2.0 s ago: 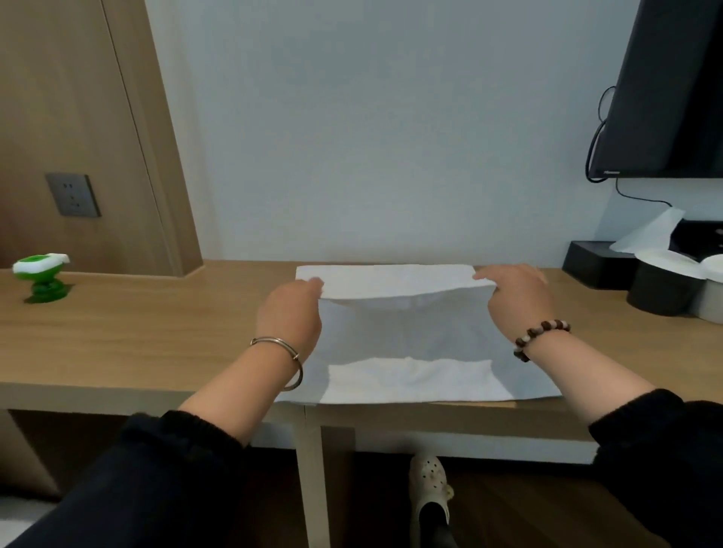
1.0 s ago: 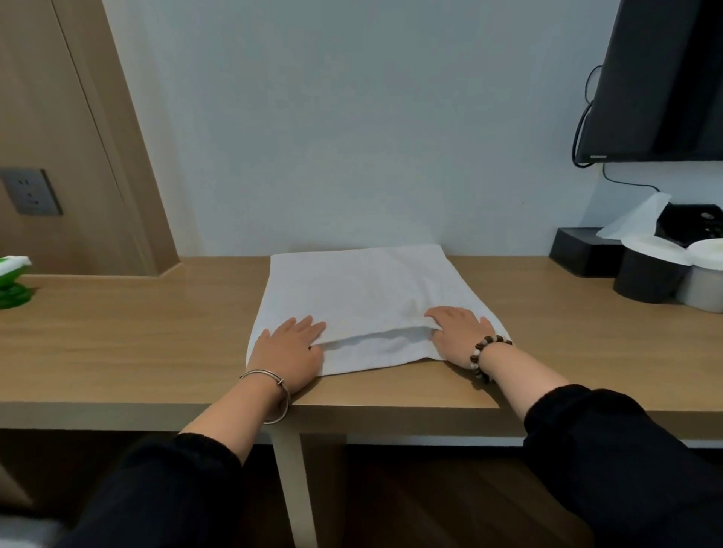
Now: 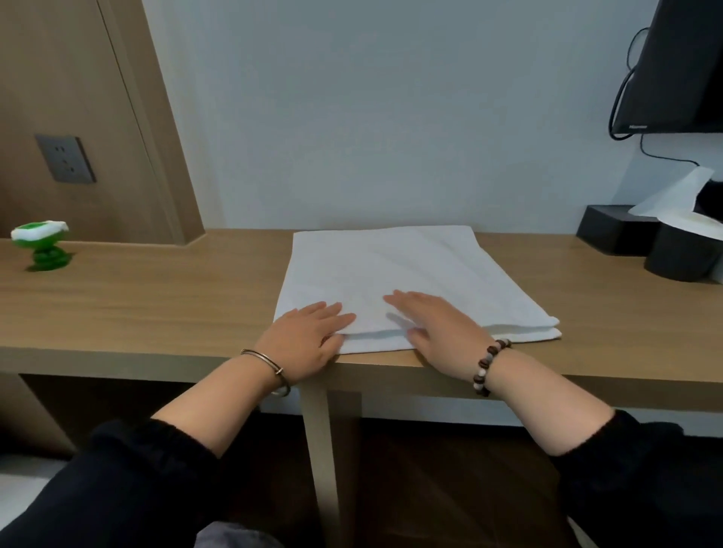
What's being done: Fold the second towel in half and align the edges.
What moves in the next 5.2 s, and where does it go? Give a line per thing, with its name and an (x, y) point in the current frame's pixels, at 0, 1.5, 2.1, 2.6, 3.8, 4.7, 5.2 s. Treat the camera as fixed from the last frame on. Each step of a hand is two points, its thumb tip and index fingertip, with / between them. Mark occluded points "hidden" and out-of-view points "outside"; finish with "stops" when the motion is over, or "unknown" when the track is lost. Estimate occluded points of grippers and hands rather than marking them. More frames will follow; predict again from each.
white towel: (398, 282) (400, 269) (390, 267) (392, 271) (394, 271) (402, 274) (402, 275)
left hand: (341, 329)/(354, 306) (298, 335)/(303, 304) (301, 324)/(319, 313) (298, 326)/(314, 314) (294, 334)/(315, 314) (307, 319)/(305, 324) (369, 306)/(376, 293)
right hand: (404, 322)/(382, 289) (356, 310)/(343, 302) (337, 284)/(324, 283) (328, 315)/(318, 312) (320, 327)/(307, 322) (397, 322)/(393, 331) (394, 322)/(386, 329)

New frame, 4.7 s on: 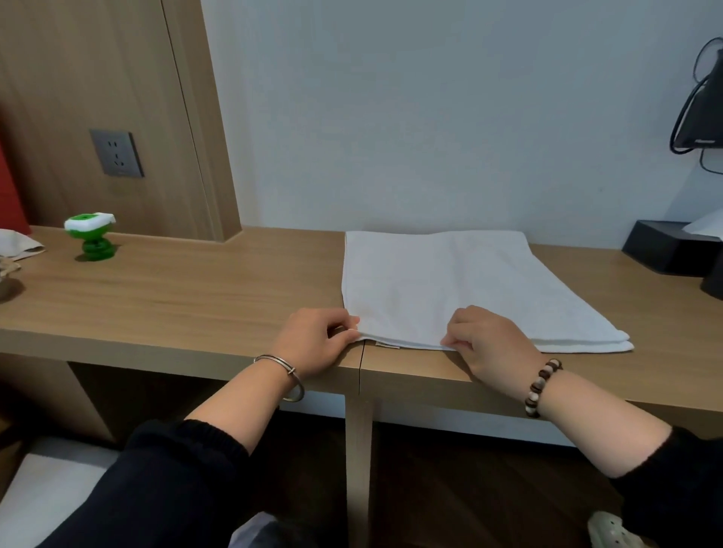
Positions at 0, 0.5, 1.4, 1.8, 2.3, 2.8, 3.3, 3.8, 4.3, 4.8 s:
white towel: (456, 286) (457, 286) (460, 289) (445, 291) (434, 290) (431, 290) stops
left hand: (356, 327)/(354, 331) (419, 317)/(424, 302) (411, 319)/(420, 295) (384, 320)/(392, 296) (442, 316)/(434, 287) (438, 317)/(429, 291) (434, 320)/(431, 293) (493, 328)/(496, 302) (492, 332)/(496, 309) (493, 333)/(496, 310)
right hand: (450, 335)/(444, 344) (447, 335)/(437, 341) (501, 340)/(488, 343) (491, 344)/(481, 347) (488, 338)/(477, 340) (535, 317)/(517, 320) (533, 345)/(521, 348) (539, 346)/(519, 348) (592, 328)/(614, 347) (593, 339)/(604, 349)

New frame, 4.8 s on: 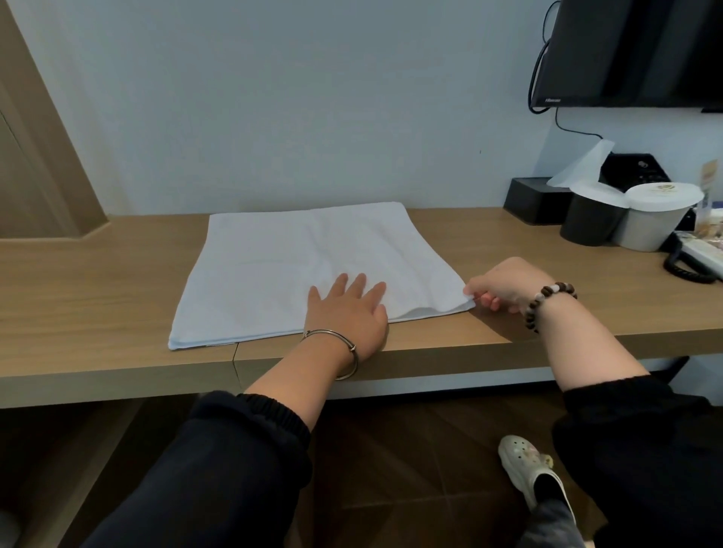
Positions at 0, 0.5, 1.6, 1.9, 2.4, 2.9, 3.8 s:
white towel: (315, 269) (316, 269) (314, 273) (315, 273) (319, 270) (338, 280) (340, 277)
left hand: (378, 300)/(383, 277) (389, 314)/(386, 293) (379, 317)/(374, 316) (376, 315)/(370, 323) (364, 315)/(358, 328) (313, 281)/(306, 277) (281, 277)/(279, 247)
right hand: (467, 292)/(475, 300) (468, 299)/(478, 305) (467, 298)/(469, 302) (470, 299)/(476, 303) (392, 290)/(391, 280) (372, 297)/(377, 312) (394, 277)/(410, 278)

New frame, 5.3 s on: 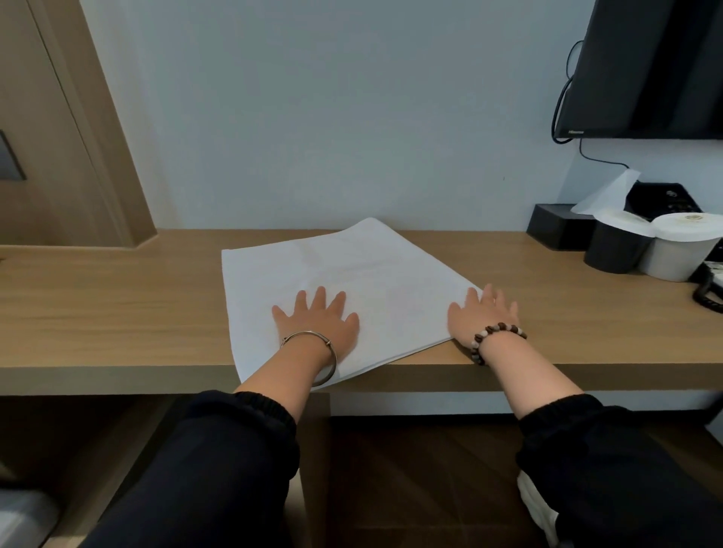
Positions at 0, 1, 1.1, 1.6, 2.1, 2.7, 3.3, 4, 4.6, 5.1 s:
white towel: (343, 294) (363, 310) (364, 311) (367, 309) (404, 301) (398, 304) (400, 306) (398, 309) (388, 289) (389, 280)
left hand: (350, 309)/(341, 286) (355, 289)/(360, 281) (335, 298)/(340, 284) (297, 303)/(287, 284) (338, 303)/(337, 302) (268, 260)/(268, 252) (259, 254)/(266, 255) (315, 277)/(310, 261) (332, 279)/(330, 262) (341, 300)/(342, 287)
right hand: (457, 302)/(472, 284) (406, 293)/(411, 267) (389, 302)/(398, 283) (393, 297)/(402, 276) (393, 286)/(396, 272) (340, 279)/(342, 263) (336, 282)/(335, 266) (399, 266)/(405, 253) (379, 286)/(382, 269) (389, 309)/(384, 289)

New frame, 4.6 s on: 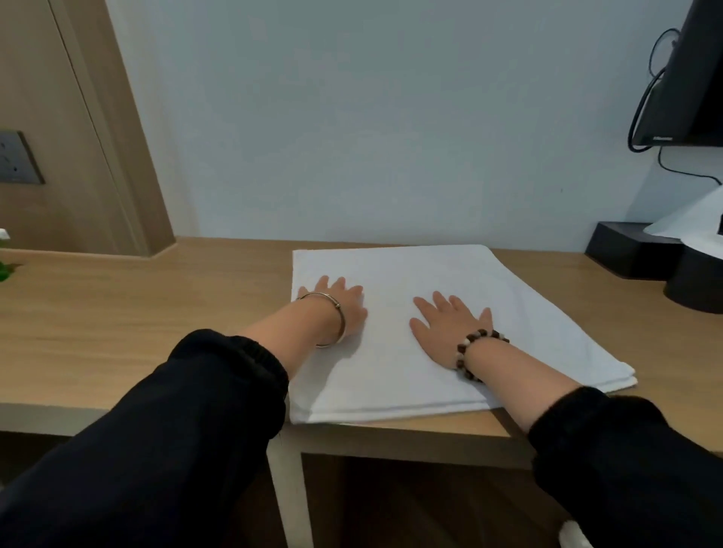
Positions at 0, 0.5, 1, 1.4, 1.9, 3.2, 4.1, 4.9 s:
left hand: (359, 305)/(357, 284) (370, 334)/(370, 315) (387, 380)/(388, 372) (384, 369)/(384, 367) (359, 390)/(371, 393) (424, 394)/(420, 379) (443, 391)/(438, 374) (500, 388)/(490, 382)
right hand: (414, 316)/(417, 294) (428, 349)/(420, 321) (438, 384)/(433, 368) (447, 353)/(435, 355) (449, 381)/(439, 383) (464, 395)/(470, 399) (456, 381)/(456, 389) (519, 386)/(517, 390)

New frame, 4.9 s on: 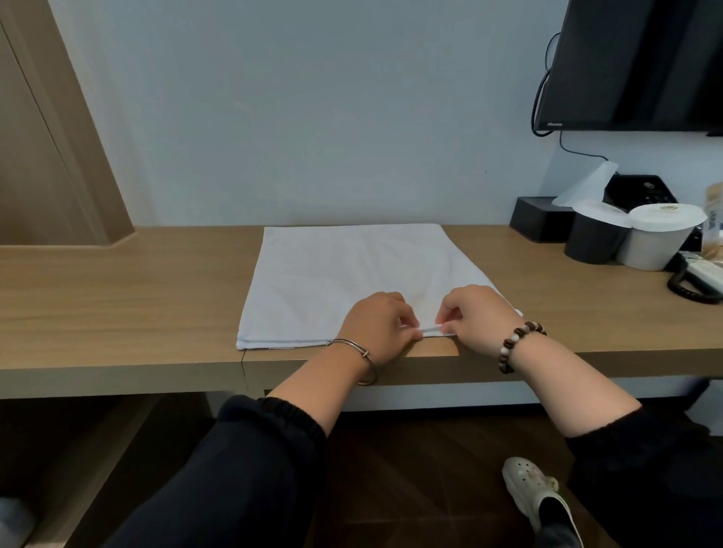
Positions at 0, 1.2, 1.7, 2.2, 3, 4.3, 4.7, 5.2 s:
left hand: (423, 324)/(417, 323) (427, 345)/(433, 324) (431, 359)/(443, 324) (431, 356)/(443, 322) (408, 352)/(416, 330) (315, 338)/(314, 342) (307, 330)/(296, 341) (324, 346)/(314, 339)
right hand: (440, 324)/(437, 326) (459, 325)/(445, 330) (510, 308)/(492, 308) (511, 329)/(502, 328) (471, 301)/(462, 293) (451, 290)/(455, 278) stops

